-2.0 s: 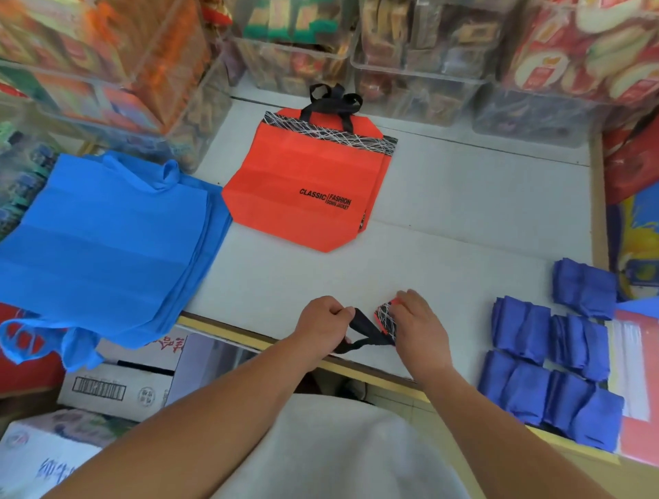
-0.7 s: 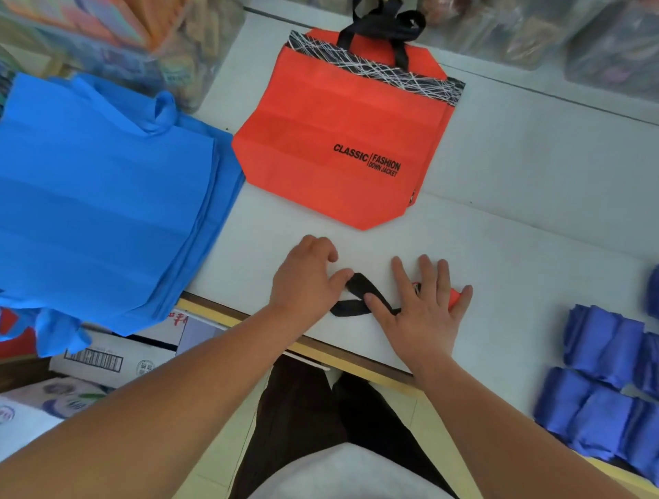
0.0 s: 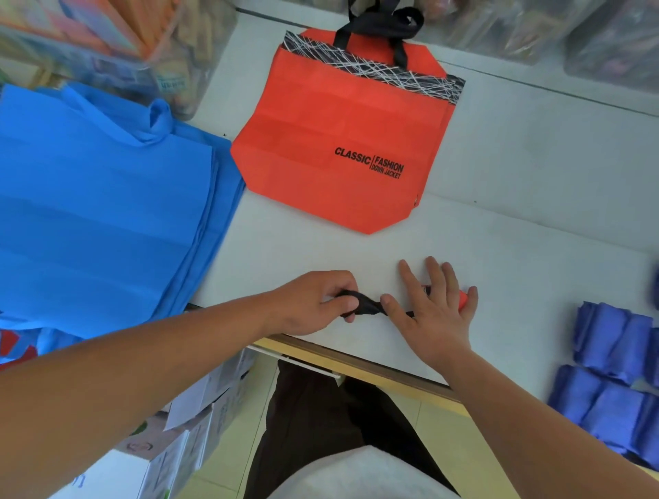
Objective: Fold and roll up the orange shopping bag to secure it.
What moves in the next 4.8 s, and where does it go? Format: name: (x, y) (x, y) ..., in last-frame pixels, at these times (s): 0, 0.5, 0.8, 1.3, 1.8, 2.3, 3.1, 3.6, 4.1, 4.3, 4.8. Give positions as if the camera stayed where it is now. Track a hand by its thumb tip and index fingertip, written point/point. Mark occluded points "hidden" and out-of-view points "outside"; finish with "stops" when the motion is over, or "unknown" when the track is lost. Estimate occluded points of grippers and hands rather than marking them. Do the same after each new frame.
orange shopping bag with black handles: (443, 301) (445, 302) (447, 306) (443, 316) (522, 372) (581, 358) (598, 380) (596, 398) (600, 398) (599, 400) (595, 391)
left hand: (353, 299)/(353, 305) (378, 282)/(363, 294) (364, 276)/(355, 293) (372, 277)/(363, 293) (486, 300)/(463, 314) (518, 303)/(524, 281) (546, 322)/(524, 324) (539, 322)/(519, 338) (534, 318)/(512, 332) (534, 316)/(509, 334) (554, 350)/(554, 314)
right hand: (388, 295)/(406, 261) (387, 298)/(406, 263) (427, 290)/(430, 260) (431, 296)/(443, 305) (486, 391)/(512, 359) (527, 344)/(561, 330) (542, 342)/(565, 333) (537, 363)/(567, 350) (546, 370)/(576, 343) (544, 363)/(576, 364) (578, 345)/(563, 329)

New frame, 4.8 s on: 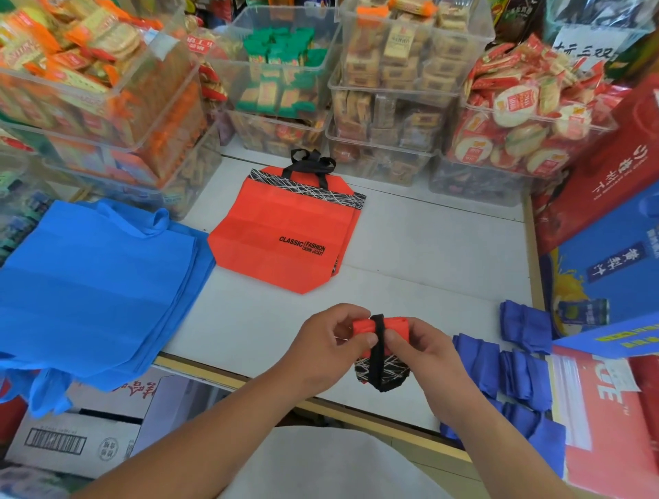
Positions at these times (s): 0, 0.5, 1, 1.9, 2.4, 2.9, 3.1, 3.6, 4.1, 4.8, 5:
orange shopping bag with black handles: (381, 350) (377, 367) (362, 356) (349, 359) stops
orange shopping bag with black handles: (287, 230) (287, 230) (287, 230) (287, 230) (286, 229) (276, 267) (278, 288) (284, 315) (280, 309) (266, 313) (271, 316)
left hand: (370, 335)/(371, 316) (356, 349)/(350, 331) (311, 358)/(307, 348) (261, 292)/(268, 275) (246, 292)/(259, 283) (261, 307)/(264, 294) (224, 296)/(221, 301) (230, 333)/(239, 310) (235, 328)/(247, 301) (215, 303)/(211, 307) (212, 303)/(218, 293)
right hand: (387, 335)/(383, 328) (385, 354)/(384, 347) (356, 357)/(371, 331) (300, 283)/(307, 279) (298, 285)/(305, 287) (305, 306)/(303, 307) (315, 308)/(315, 315) (331, 293)/(333, 302) (285, 319)/(295, 292) (303, 335)/(302, 330) (313, 314)/(317, 318)

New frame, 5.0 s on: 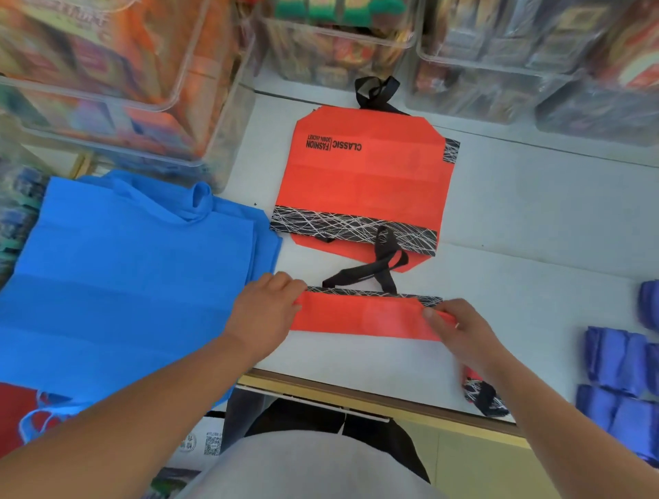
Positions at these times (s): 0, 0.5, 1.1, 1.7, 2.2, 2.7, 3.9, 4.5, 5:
orange shopping bag with black handles: (362, 314) (361, 310) (354, 271) (355, 274) (347, 311) (355, 309) (350, 299) (359, 324) (382, 325)
left hand: (294, 308)/(299, 294) (303, 327)/(321, 301) (336, 352)/(338, 322) (330, 348)/(331, 338) (341, 340)/(333, 314) (346, 311)/(339, 303) (346, 286)/(335, 287) (350, 335)/(343, 304) (344, 355)/(345, 344)
right hand: (423, 315)/(427, 319) (413, 289)/(430, 303) (377, 233)/(394, 218) (350, 318)/(345, 286) (353, 338)/(343, 342) (363, 288)/(374, 272) (358, 284)/(357, 279) (372, 307)/(369, 293) (374, 316)/(372, 297)

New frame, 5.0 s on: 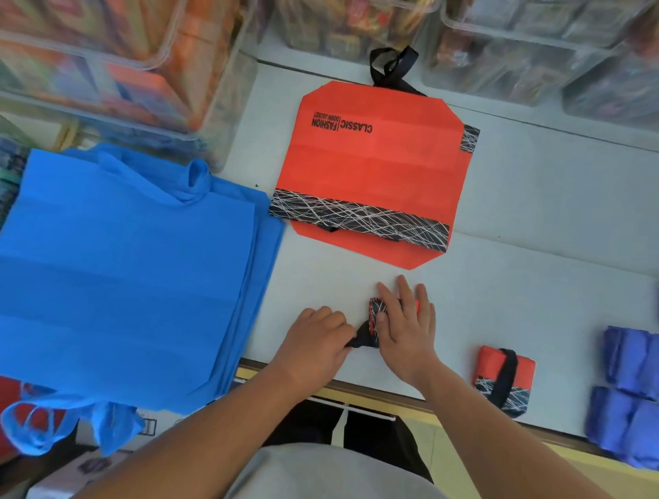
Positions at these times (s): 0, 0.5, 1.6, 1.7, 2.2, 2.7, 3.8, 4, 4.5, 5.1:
orange shopping bag with black handles: (389, 319) (387, 319) (385, 316) (385, 318) (384, 314) (382, 316) (380, 311) stops
left hand: (349, 350)/(350, 338) (339, 360)/(352, 336) (302, 292)/(305, 310) (302, 294)/(304, 310) (311, 334)/(314, 328) (305, 326)/(301, 320) (313, 353)/(311, 341) (295, 348)/(301, 338) (323, 295)/(317, 310) (340, 307)/(330, 322)
right hand: (382, 310)/(380, 289) (379, 313)/(380, 285) (352, 326)/(377, 285) (345, 327)/(378, 285) (351, 318)/(382, 283) (350, 320)/(379, 284) (339, 320)/(381, 280) (339, 320)/(379, 280) (337, 322)/(377, 281) (348, 323)/(377, 284)

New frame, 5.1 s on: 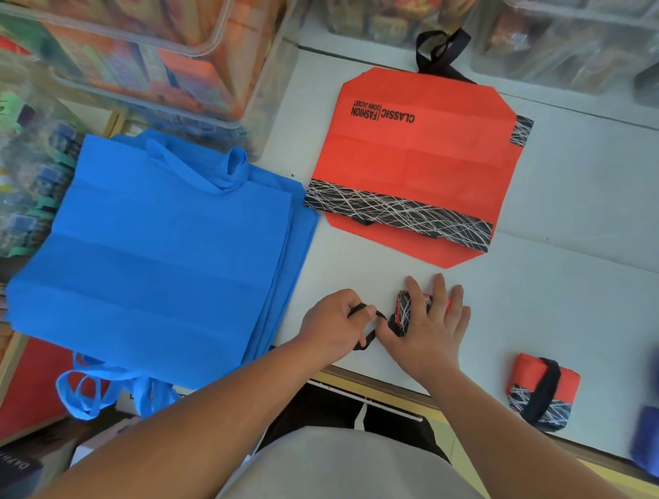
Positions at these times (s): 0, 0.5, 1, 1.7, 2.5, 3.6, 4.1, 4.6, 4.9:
orange shopping bag with black handles: (410, 311) (426, 316) (458, 328) outside outside outside outside outside outside
left hand: (373, 302)/(362, 316) (373, 293)/(363, 311) (398, 299)/(384, 315) outside outside/(658, 426) outside outside outside outside
right hand: (379, 318)/(411, 281) (417, 309)/(451, 283) (454, 345)/(466, 324) outside outside outside outside outside outside

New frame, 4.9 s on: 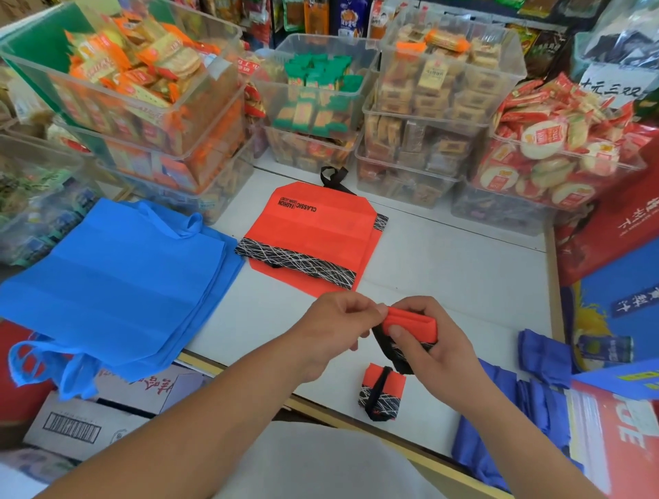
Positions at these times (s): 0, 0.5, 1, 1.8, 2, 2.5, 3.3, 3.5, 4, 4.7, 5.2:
orange shopping bag with black handles: (406, 332) (405, 338) (402, 331) (396, 338) (391, 345) (405, 344) (409, 348) (405, 350) (410, 351) stops
orange shopping bag with black handles: (309, 234) (309, 234) (309, 234) (309, 234) (309, 234) (309, 234) (309, 234) (309, 234) (310, 229) (314, 232) (299, 268)
left hand: (383, 306)/(381, 316) (391, 326)/(381, 335) (381, 303)/(375, 310) (387, 329)/(392, 306) (393, 336)/(392, 315) (372, 369)/(363, 366) (359, 375)/(351, 372) (344, 363)/(340, 359) (279, 261)/(277, 262) (269, 249)/(262, 253) (234, 272)/(242, 274)
right hand: (394, 330)/(397, 312) (395, 345)/(394, 327) (389, 336)/(391, 317) (413, 326)/(408, 311) (406, 333)/(401, 320) (423, 333)/(420, 322) (402, 355)/(419, 333) (396, 361)/(413, 343) (325, 282)/(329, 281) (310, 269)/(323, 262) (321, 306)/(318, 299)

